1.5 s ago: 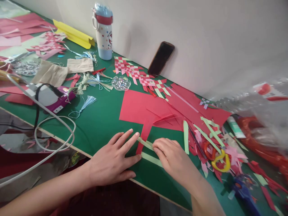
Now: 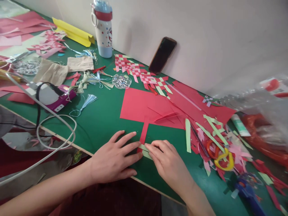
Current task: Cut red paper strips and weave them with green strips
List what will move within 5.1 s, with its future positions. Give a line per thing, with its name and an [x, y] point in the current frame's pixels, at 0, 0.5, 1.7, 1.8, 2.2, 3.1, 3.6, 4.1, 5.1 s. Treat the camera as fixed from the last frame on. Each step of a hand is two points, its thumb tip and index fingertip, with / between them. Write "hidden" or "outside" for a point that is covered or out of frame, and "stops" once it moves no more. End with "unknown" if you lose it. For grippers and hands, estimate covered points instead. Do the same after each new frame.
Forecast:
light green paper strip: [145, 148] [146, 149] [191, 165] stops
left hand: [137, 172]/[143, 154] [137, 172]/[142, 155] [135, 171]/[142, 156] [135, 171]/[142, 156] [135, 166]/[143, 155] [134, 166]/[143, 153] [133, 163]/[142, 153] [133, 164]/[142, 154] [131, 163]/[139, 155]
right hand: [152, 151]/[145, 145] [154, 153]/[147, 147] [152, 166]/[145, 156] [152, 165]/[145, 156] [152, 163]/[146, 154] [149, 154]/[144, 148] [191, 175]/[186, 165] [164, 173]/[160, 163] [152, 158]/[144, 148]

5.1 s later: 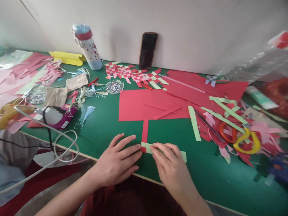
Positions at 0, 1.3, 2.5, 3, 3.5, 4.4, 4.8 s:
light green paper strip: [194, 123] [194, 123] [194, 123] [194, 123] [194, 123] [196, 125] [206, 130]
folded red paper strip: [166, 113] [166, 113] [166, 113] [163, 115] [190, 111] [176, 100] [176, 100]
left hand: [135, 162]/[142, 154] [141, 164]/[147, 153] [145, 182]/[149, 151] [143, 182]/[146, 150] stops
right hand: [155, 154]/[147, 146] [156, 155]/[149, 148] [193, 112]/[189, 109] [177, 115]/[168, 107] [190, 110]/[190, 107] [192, 119]/[194, 123] [205, 125]/[211, 130]

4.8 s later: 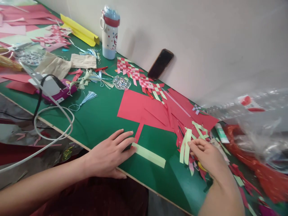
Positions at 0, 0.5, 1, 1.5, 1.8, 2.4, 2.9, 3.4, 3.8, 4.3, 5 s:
red paper strip: [138, 134] [138, 134] [138, 134] [138, 134] [138, 134] [138, 134] [138, 134] [131, 147] [132, 144] [133, 138] [134, 137]
light green paper strip: [150, 158] [150, 158] [150, 158] [150, 158] [150, 158] [150, 158] hidden hidden hidden [140, 167] [139, 168]
light green paper strip: [150, 154] [150, 154] [150, 154] [150, 154] [150, 154] [150, 154] [137, 147] [138, 152] [139, 155] [140, 160] [139, 159]
light green paper strip: [185, 146] [154, 134] [153, 125] [147, 114] [146, 115] [155, 124] stops
left hand: [126, 177]/[136, 149] [127, 178]/[136, 148] [128, 178]/[137, 149] [127, 177]/[136, 148] [127, 177]/[136, 148] [126, 177]/[135, 148] [126, 185]/[137, 151] [122, 178]/[134, 169] [129, 165]/[139, 159] [132, 161]/[140, 153] [131, 156]/[131, 159]
right hand: [187, 142]/[189, 147] [157, 132]/[154, 132] [155, 123]/[154, 126] [145, 120]/[142, 115] [146, 119]/[144, 120] [152, 137]/[148, 134] [141, 159]/[135, 150] [134, 177]/[130, 173] [140, 168]/[137, 167] [145, 162]/[143, 162] [151, 164]/[145, 160]

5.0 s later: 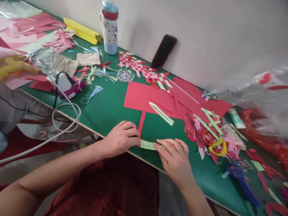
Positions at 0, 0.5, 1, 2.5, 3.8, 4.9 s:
light green paper strip: [148, 147] [154, 149] stops
light green paper strip: [148, 143] [147, 143] [145, 140] [154, 145] stops
left hand: [139, 140]/[139, 144] [132, 154]/[139, 145] [130, 154]/[138, 145] [128, 151]/[137, 147] [129, 150]/[137, 146] [132, 161]/[140, 145]
right hand: [160, 148]/[154, 145] [157, 153]/[152, 147] [150, 151]/[146, 143] [144, 154]/[140, 145] [146, 142]/[142, 141] [143, 113]/[144, 114]

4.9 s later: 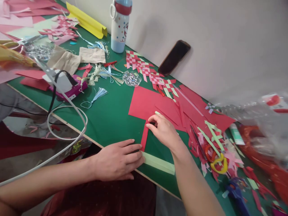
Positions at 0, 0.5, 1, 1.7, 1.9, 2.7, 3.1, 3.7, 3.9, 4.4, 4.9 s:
red paper strip: [144, 137] [145, 135] [153, 159] [155, 152] [156, 153] [154, 148] [149, 136] [146, 137] stops
light green paper strip: [159, 114] [159, 114] [159, 114] [163, 123] [170, 140] [164, 145] [156, 143] [154, 131] [153, 134] [154, 130] [153, 141]
left hand: [134, 178]/[144, 160] [134, 172]/[144, 158] [137, 166]/[144, 161] [137, 165]/[145, 160] [137, 165]/[145, 160] [136, 166]/[145, 159] [136, 166]/[144, 159] [136, 164]/[142, 159] stops
right hand: [149, 124]/[149, 125] [151, 128]/[151, 129] [161, 168]/[158, 163] [168, 125]/[166, 126] [175, 136]/[171, 134] [172, 149]/[170, 151] [164, 144]/[160, 147] [155, 132]/[152, 129] [156, 137]/[152, 135] [150, 134]/[150, 127] [156, 137]/[151, 140]

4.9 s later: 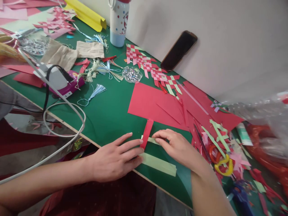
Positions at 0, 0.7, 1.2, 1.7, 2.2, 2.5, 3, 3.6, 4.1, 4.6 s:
light green paper strip: [153, 141] [150, 154] [151, 154] [150, 154] [158, 158] stops
left hand: [135, 163]/[142, 160] [134, 163]/[142, 159] [133, 166]/[143, 160] [133, 167]/[142, 160] [131, 167]/[142, 160] [131, 167]/[142, 160] [132, 166]/[142, 160] [130, 166]/[142, 160] [130, 166]/[142, 161] [135, 173]/[146, 162]
right hand: [156, 137]/[151, 139] [155, 155]/[149, 153] [160, 156]/[154, 154] [154, 166]/[149, 157] [157, 173]/[153, 162] [174, 171]/[172, 160] [172, 171]/[170, 163] [174, 168]/[171, 168] [173, 166]/[170, 167] [173, 166]/[170, 166]

